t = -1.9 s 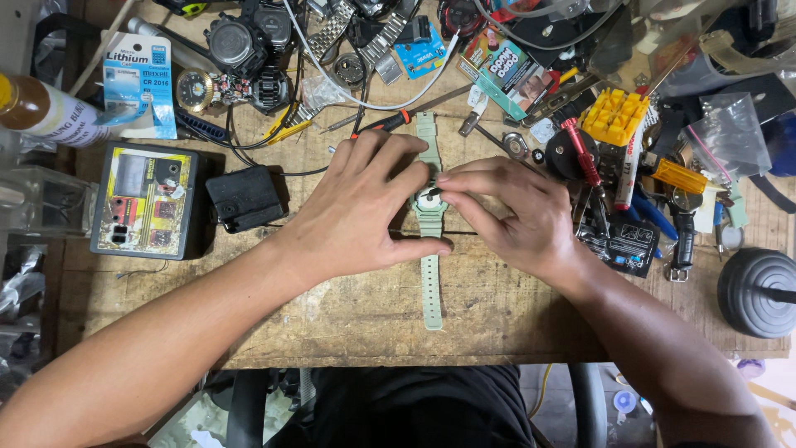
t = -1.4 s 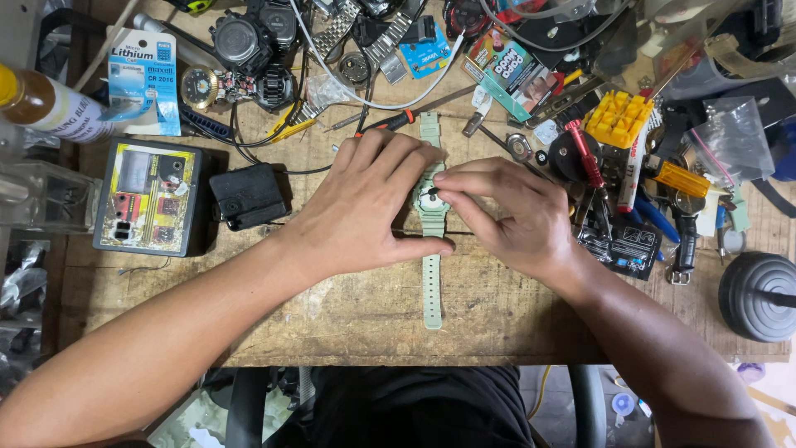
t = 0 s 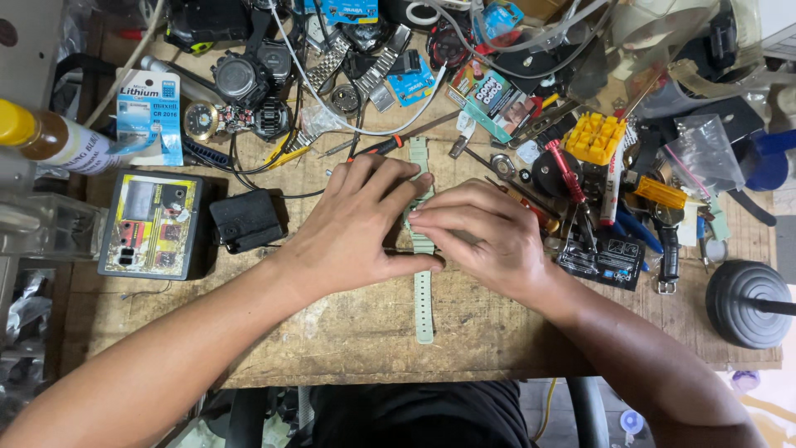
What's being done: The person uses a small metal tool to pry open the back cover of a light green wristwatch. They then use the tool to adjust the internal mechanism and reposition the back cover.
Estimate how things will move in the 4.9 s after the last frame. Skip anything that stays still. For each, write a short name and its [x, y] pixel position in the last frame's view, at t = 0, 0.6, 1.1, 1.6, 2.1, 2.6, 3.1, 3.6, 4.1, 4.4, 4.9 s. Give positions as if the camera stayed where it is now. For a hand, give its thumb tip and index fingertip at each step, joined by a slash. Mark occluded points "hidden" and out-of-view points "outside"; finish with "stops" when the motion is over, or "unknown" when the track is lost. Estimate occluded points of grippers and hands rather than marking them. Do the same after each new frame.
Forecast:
right hand: [415, 229]/[415, 219] [424, 219]/[419, 202] [422, 223]/[414, 214] [418, 231]/[413, 220] [421, 228]/[411, 221] [424, 224]/[414, 214] [426, 218]/[414, 204] [424, 221]/[413, 214] [427, 222]/[413, 215] [428, 217]/[417, 201] [427, 217]/[418, 203]

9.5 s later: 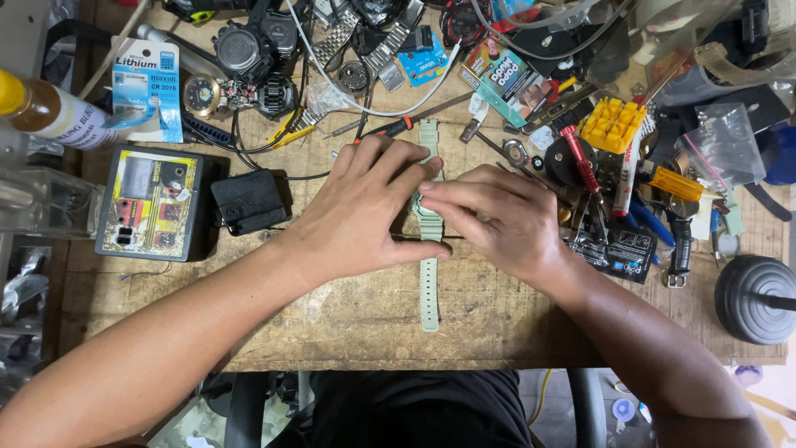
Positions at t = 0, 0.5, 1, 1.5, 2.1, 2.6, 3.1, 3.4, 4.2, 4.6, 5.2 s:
right hand: [427, 201]/[430, 186] [426, 204]/[429, 191] [432, 203]/[426, 195] [432, 201]/[420, 190] [469, 181]/[475, 160] [457, 189]/[458, 182] [456, 190]/[458, 181] [454, 193]/[455, 181] [457, 192]/[457, 183] [449, 205]/[454, 194] [448, 206]/[447, 194]

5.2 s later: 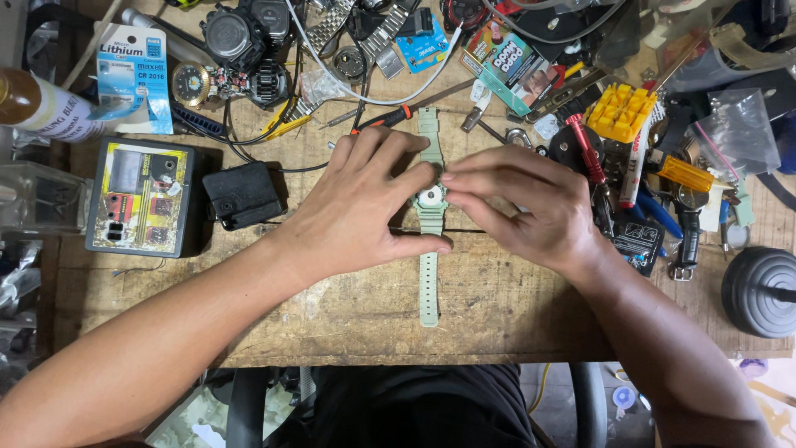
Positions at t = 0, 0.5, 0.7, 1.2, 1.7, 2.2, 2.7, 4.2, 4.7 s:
left hand: [446, 253]/[426, 181] [447, 254]/[426, 181] [445, 254]/[427, 179] [446, 253]/[426, 178] [445, 254]/[427, 179] [446, 255]/[426, 179] [447, 254]/[425, 181] [446, 255]/[413, 172] [450, 257]/[427, 165]
right hand: [447, 198]/[447, 186] [447, 198]/[446, 188] [447, 191]/[451, 173] [445, 190]/[448, 174] [444, 194]/[450, 178] [442, 198]/[448, 179] [443, 198]/[451, 183] [531, 136]/[527, 132] [511, 163]/[525, 144]

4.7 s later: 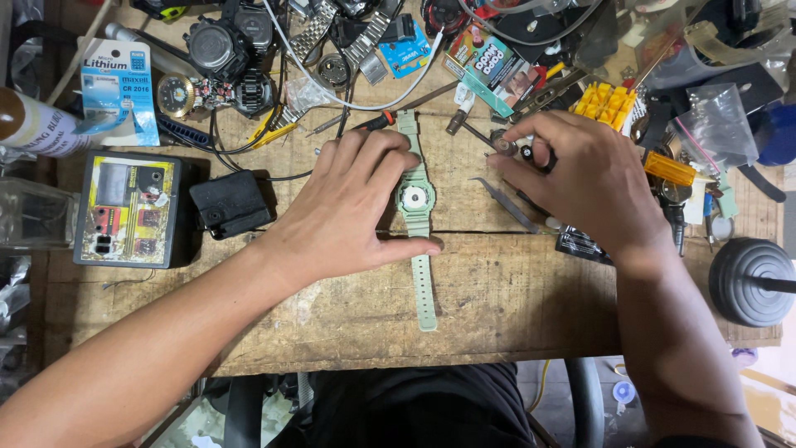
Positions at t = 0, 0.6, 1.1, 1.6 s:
round metal watch back cover: [504, 142] [540, 100] [455, 152] [417, 199]
right hand: [496, 163]/[509, 144] [553, 99]/[559, 108] [484, 148]/[479, 134] [439, 197]/[423, 181]

